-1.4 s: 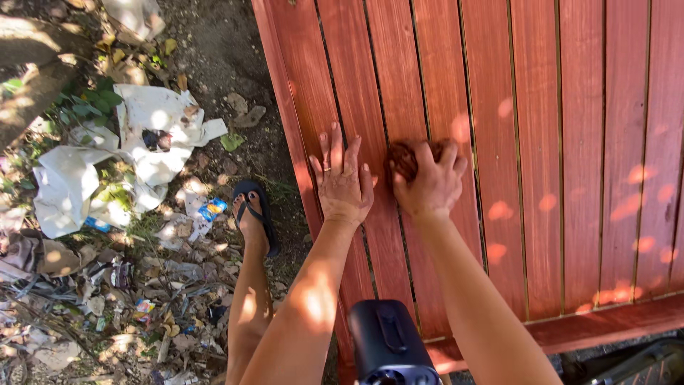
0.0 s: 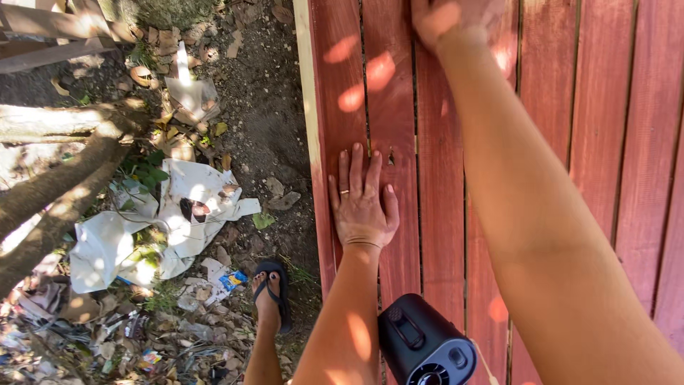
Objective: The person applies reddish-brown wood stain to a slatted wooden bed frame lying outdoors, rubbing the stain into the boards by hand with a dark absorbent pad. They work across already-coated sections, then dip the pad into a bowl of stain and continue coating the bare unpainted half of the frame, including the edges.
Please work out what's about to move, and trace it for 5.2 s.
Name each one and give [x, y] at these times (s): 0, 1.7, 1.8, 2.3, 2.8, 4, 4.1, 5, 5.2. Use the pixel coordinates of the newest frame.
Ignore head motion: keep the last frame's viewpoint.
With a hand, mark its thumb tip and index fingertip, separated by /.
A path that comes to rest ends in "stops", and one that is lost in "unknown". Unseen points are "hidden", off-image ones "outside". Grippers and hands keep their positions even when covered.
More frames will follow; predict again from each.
reddish-brown stain-soaked rag: hidden [435, 112] [441, 143] [432, 355] outside hidden hidden hidden outside
left hand: [387, 188]/[375, 150] [386, 171]/[379, 132] [386, 166]/[381, 128] [352, 257]/[343, 227] [392, 381]/[398, 352] [355, 299]/[328, 271] [355, 298]/[329, 269] [350, 285]/[323, 257] [350, 294]/[322, 265]
right hand: [410, 5]/[448, 9] [429, 124]/[450, 99] [433, 159]/[450, 131] [411, 354]/[436, 343] outside unknown

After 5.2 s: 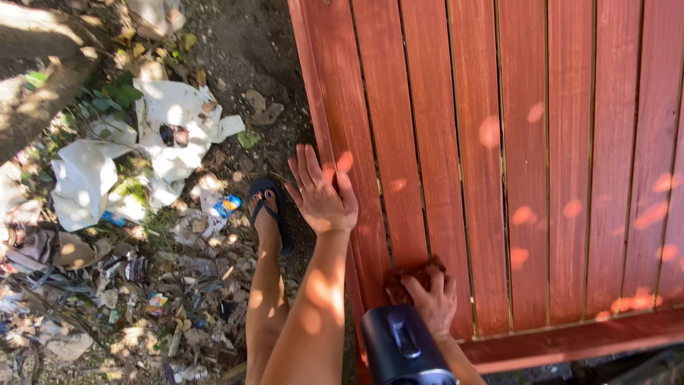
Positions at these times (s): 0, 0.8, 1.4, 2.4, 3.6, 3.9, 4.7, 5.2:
reddish-brown stain-soaked rag: [411, 281] outside hidden outside outside outside outside outside
left hand: [340, 169]/[309, 146] [309, 15]/outside [319, 35]/[284, 18] [314, 31]/[281, 15] [321, 30]/[294, 13] [315, 17]/[288, 5] [318, 30]/[290, 12] [317, 16]/outside
right hand: [395, 285]/[405, 274] outside unknown

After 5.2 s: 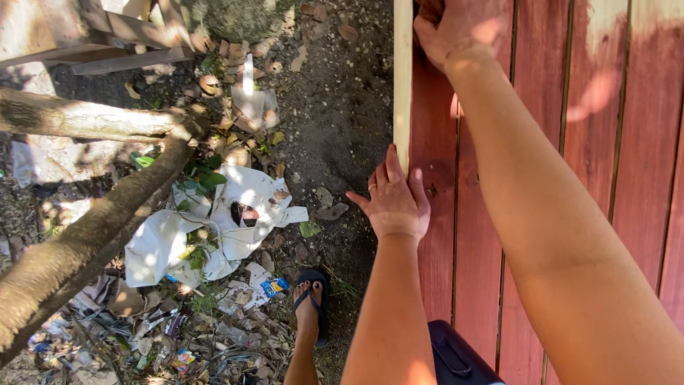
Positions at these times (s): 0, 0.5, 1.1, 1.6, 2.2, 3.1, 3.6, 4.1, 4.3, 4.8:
reddish-brown stain-soaked rag: [430, 13] [437, 169] [434, 352] outside [443, 369] outside [434, 311] outside outside outside
left hand: [413, 171]/[387, 147] [375, 192]/[362, 169] [376, 297]/[370, 271] [392, 367]/[382, 337] [376, 354]/[366, 327] [387, 367]/[378, 338] [374, 366]/[365, 339] [392, 384]/[384, 355] outside/[389, 362] outside/[372, 376]
right hand: [418, 21]/outside [421, 187]/[432, 162] [413, 377]/[425, 354] outside [432, 375]/[430, 358] outside [427, 324]/[432, 315] outside outside outside

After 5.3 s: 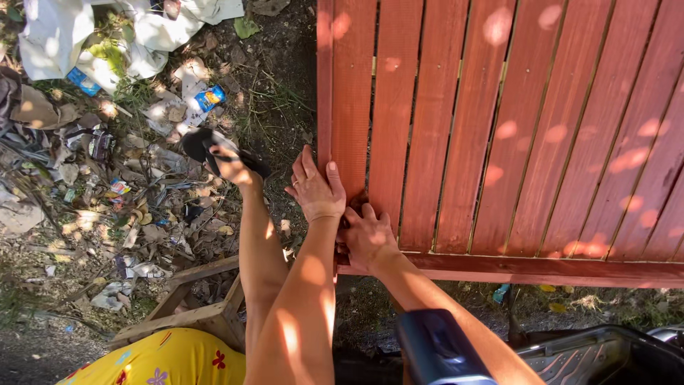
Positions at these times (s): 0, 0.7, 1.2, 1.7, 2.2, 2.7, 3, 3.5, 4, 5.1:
reddish-brown stain-soaked rag: [351, 220] [362, 212] [359, 203] [361, 203] [353, 209] [327, 216] [331, 146] [353, 217] [359, 213] [380, 207]
left hand: [333, 162]/[305, 146] [340, 158]/[313, 142] [289, 208]/[285, 194] [308, 217]/[300, 206] [299, 221]/[290, 211] [302, 219]/[293, 210] [304, 222]/[298, 213] [308, 215]/[303, 206] [314, 221]/[305, 211] [333, 229]/[323, 212]
right hand: [341, 262]/[342, 243] [353, 247]/[345, 236] [372, 242]/[356, 231] [368, 230]/[358, 212] [359, 235]/[344, 218] [338, 233]/[324, 214] [331, 162]/[329, 146] [358, 236]/[348, 222] [367, 244]/[355, 234] [378, 233]/[364, 216]

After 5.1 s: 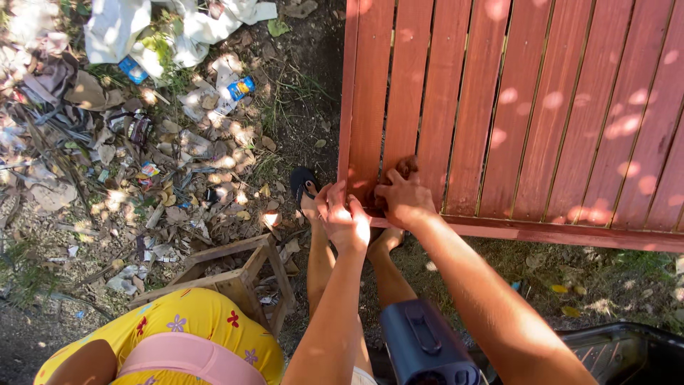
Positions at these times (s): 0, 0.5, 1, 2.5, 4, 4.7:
reddish-brown stain-soaked rag: [393, 185] [416, 187] [423, 190] [470, 190] [503, 205] [538, 190]
left hand: [350, 200]/[342, 182] [358, 194]/[353, 180] [376, 189]/[370, 172] [390, 185]/[388, 170] [447, 184]/[447, 168] [469, 186]/[470, 170]
right hand: [391, 209]/[379, 194] [417, 207]/[409, 190] [432, 207]/[423, 187] [465, 199]/[465, 178] [507, 220]/[506, 199] [538, 204]/[544, 185]

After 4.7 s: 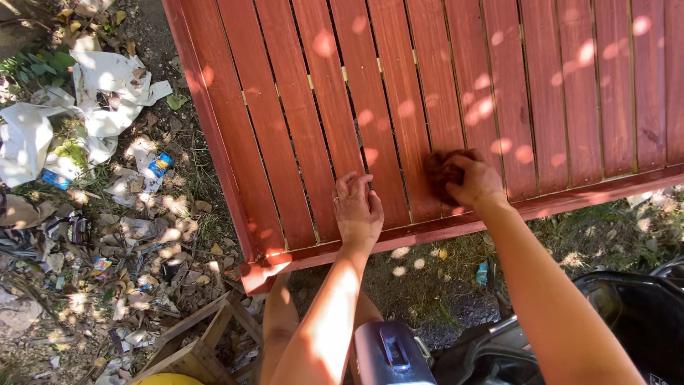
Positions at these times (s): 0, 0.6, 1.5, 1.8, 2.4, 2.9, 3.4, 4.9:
reddish-brown stain-soaked rag: [446, 175] [413, 196] [372, 212] [427, 211] [374, 228] [311, 272] [113, 149] [286, 177]
left hand: [371, 195]/[369, 179] [330, 195]/[324, 180] [327, 158]/[352, 158] [331, 154]/[364, 152] [294, 167]/[391, 147] [184, 135]/[292, 110] outside [247, 117]/[242, 93]
right hand: [449, 188]/[449, 169] [413, 204]/[421, 179] [458, 199]/[399, 197] [498, 206]/[455, 159] [347, 290]/[396, 244] [382, 354]/[493, 329] [211, 155]/[212, 88] [373, 159]/[347, 118]

